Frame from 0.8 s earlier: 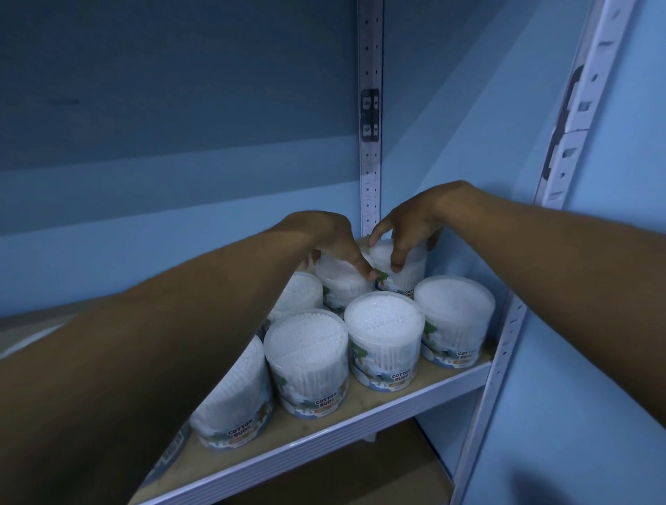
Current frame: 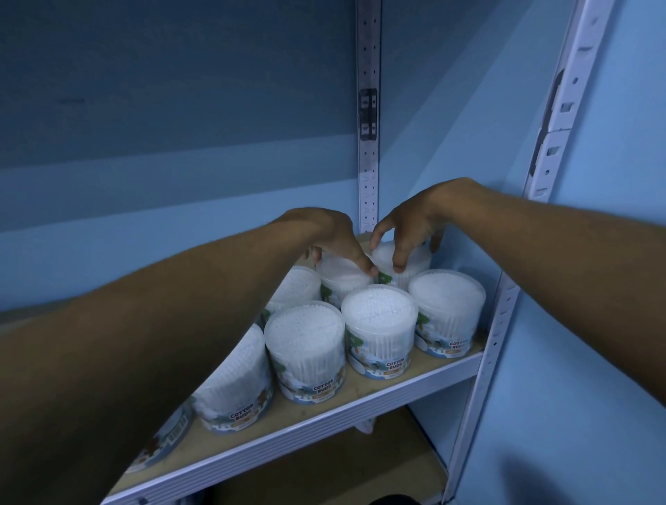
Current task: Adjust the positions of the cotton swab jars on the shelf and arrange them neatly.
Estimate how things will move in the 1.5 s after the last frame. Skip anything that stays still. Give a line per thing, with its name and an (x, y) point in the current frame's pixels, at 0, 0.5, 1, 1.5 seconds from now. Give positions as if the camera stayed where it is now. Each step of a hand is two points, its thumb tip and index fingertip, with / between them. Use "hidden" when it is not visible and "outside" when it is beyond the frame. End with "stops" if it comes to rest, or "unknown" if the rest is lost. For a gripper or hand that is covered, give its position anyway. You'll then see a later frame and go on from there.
left hand: (378, 275)/(345, 253) (380, 277)/(347, 257) (381, 278)/(347, 259) (372, 260)/(344, 242)
right hand: (398, 275)/(372, 250) (402, 281)/(375, 254) (404, 283)/(374, 255) (395, 250)/(372, 229)

